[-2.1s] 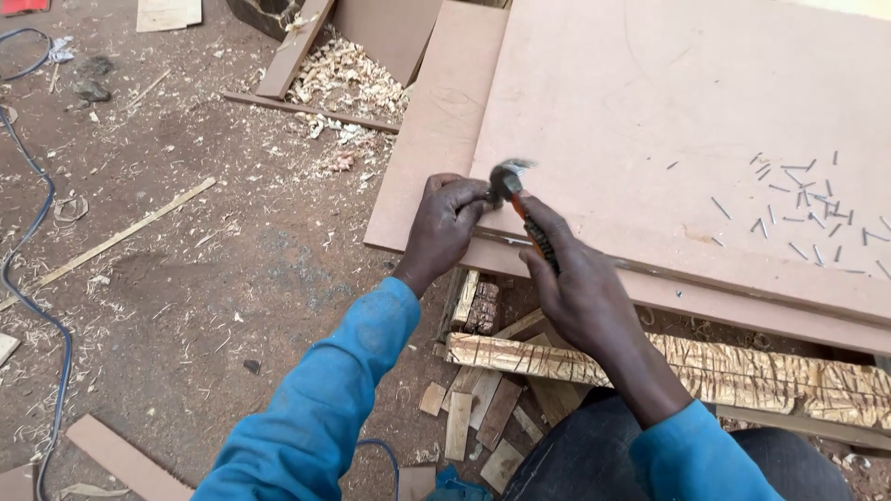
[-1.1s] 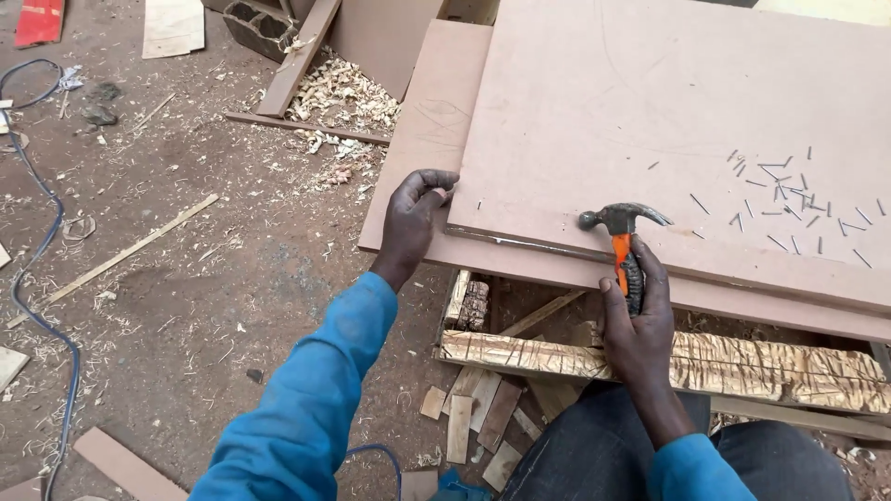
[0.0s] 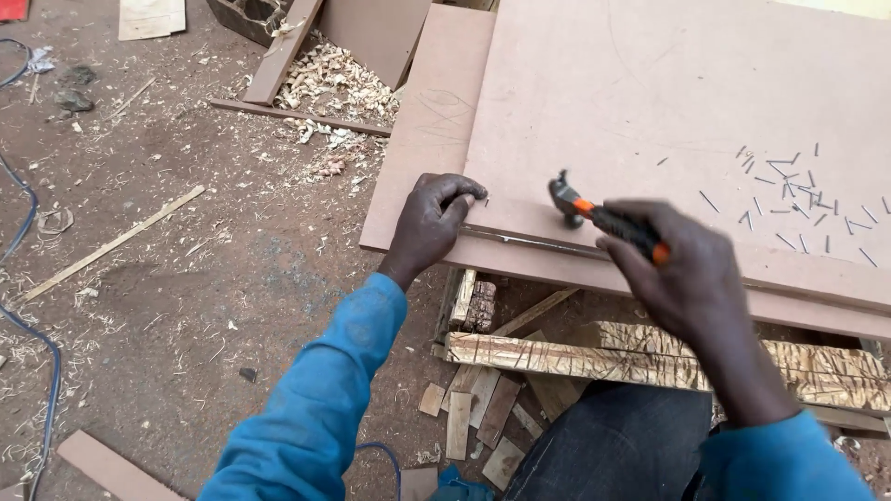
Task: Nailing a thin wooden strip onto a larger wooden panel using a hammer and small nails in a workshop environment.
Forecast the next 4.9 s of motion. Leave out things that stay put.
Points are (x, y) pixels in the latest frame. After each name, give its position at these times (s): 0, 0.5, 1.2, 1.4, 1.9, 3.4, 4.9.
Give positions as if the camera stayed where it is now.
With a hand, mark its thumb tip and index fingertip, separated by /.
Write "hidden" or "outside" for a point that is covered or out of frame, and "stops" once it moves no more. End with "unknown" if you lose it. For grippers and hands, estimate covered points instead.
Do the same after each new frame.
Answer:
claw hammer with orange and black handle: (590, 212) (520, 210) (521, 196) (580, 184) (638, 204) (573, 202) (623, 207)
small steel nail: (486, 202) (486, 202) (484, 182) (484, 175) (482, 159) (503, 200) (502, 209)
left hand: (468, 198)/(484, 193) (463, 199)/(473, 194) (484, 200)/(494, 200) (507, 186)/(514, 179) (484, 167)/(489, 159) (506, 204)/(509, 201) (477, 240)/(476, 191)
right hand: (603, 252)/(612, 210) (513, 200)/(507, 188) (527, 180)/(515, 168) (589, 187)/(587, 166) (656, 199)/(659, 190) (565, 247)/(578, 196) (620, 234)/(628, 195)

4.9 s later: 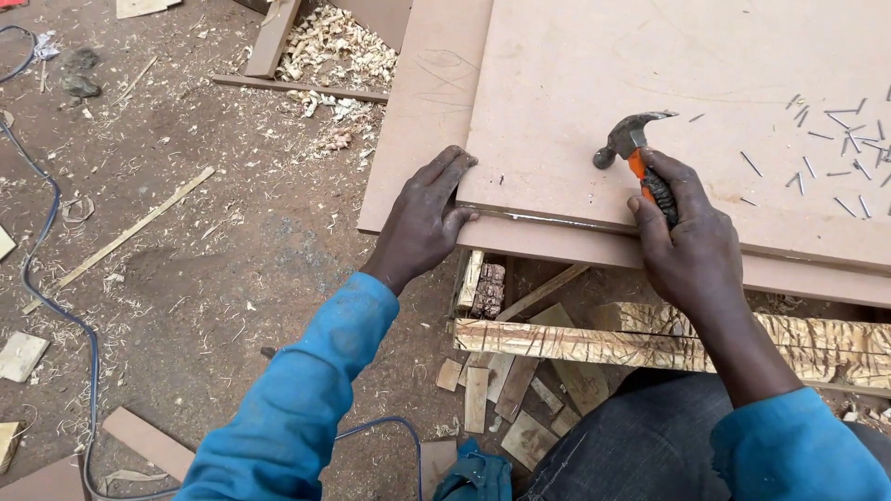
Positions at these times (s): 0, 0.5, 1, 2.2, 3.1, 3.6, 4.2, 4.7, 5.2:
claw hammer with orange and black handle: (642, 168) (562, 158) (544, 161) (537, 194) (828, 341) (856, 370) (860, 373) (866, 377) (871, 382)
left hand: (475, 213)/(472, 158) (475, 210)/(473, 155) (480, 211)/(474, 161) (480, 206)/(478, 152) (485, 205)/(482, 150) (482, 206)/(486, 149) (536, 218)/(528, 180) (527, 216)/(498, 162) (564, 218)/(553, 172)
right hand: (638, 201)/(647, 154) (564, 215)/(575, 153) (762, 86)/outside (570, 211)/(567, 192) (789, 365)/(843, 323) (820, 388)/(881, 363) (822, 391)/(882, 365) (831, 398)/(890, 368) (840, 405)/outside

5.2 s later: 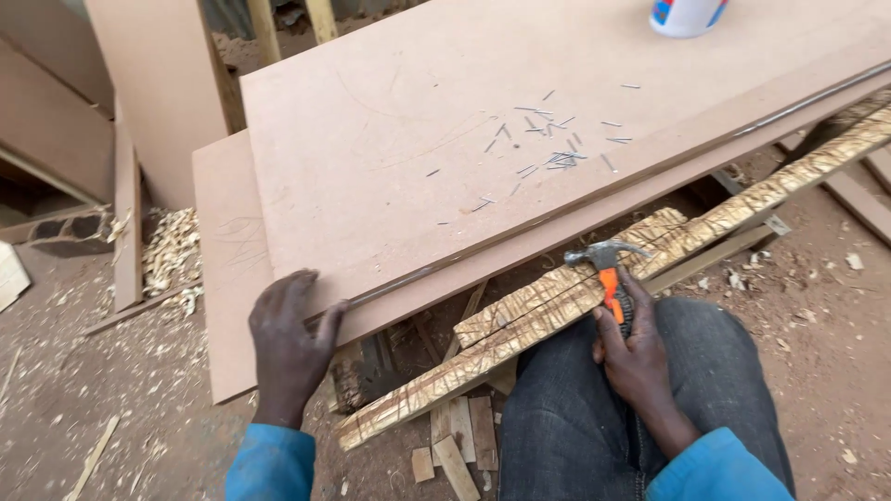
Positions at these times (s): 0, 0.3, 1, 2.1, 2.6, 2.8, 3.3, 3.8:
claw hammer with orange and black handle: (610, 284) (609, 285) (602, 278) hidden hidden (616, 268) (667, 250) (823, 242)
long thin wooden strip: (640, 157) (640, 157) (640, 157) (607, 176) (596, 156) (584, 158) (597, 196) (597, 196)
left hand: (341, 305)/(316, 278) (469, 260)/(444, 225) (473, 257)/(456, 222) (811, 133)/(749, 112) (725, 155)/(750, 107) (707, 157)/(724, 103) (738, 85)/(712, 89) (738, 166)/(741, 162)

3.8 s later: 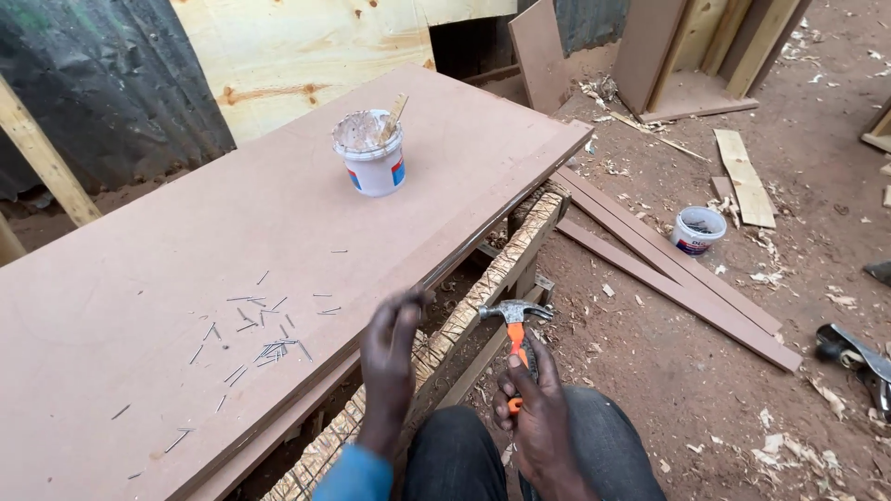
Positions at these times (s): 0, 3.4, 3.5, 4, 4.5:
claw hammer with orange and black handle: (517, 338) hidden hidden hidden (489, 395)

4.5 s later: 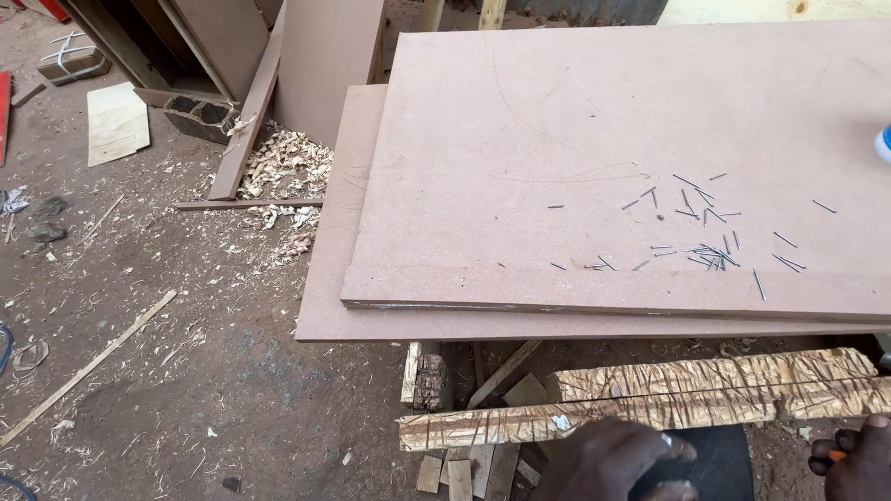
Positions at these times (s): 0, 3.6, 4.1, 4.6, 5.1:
claw hammer with orange and black handle: (837, 455) outside outside outside outside
right hand: (881, 420)/(865, 424) outside outside outside outside

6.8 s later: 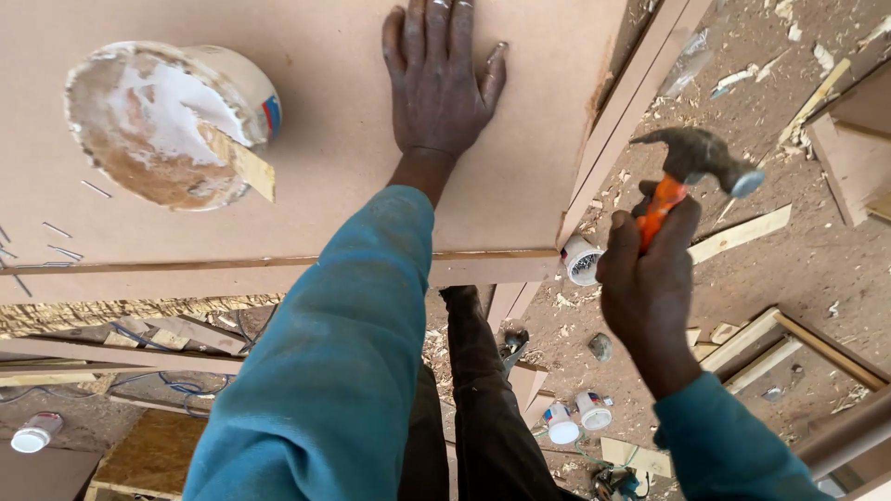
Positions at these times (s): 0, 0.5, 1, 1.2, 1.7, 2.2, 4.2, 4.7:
claw hammer with orange and black handle: (665, 199) (572, 260) (573, 257) (572, 262) (567, 261) (577, 251) hidden hidden
left hand: (503, 46)/outside (507, 46)/outside (505, 44)/outside (506, 41)/outside (508, 45)/outside (509, 46)/outside (576, 106)/(559, 83) unknown
right hand: (615, 226)/(643, 211) (559, 294)/(575, 280) (563, 298)/(579, 278) (553, 281)/(568, 278) (564, 332)/(571, 305) (576, 284)/(582, 279) unknown

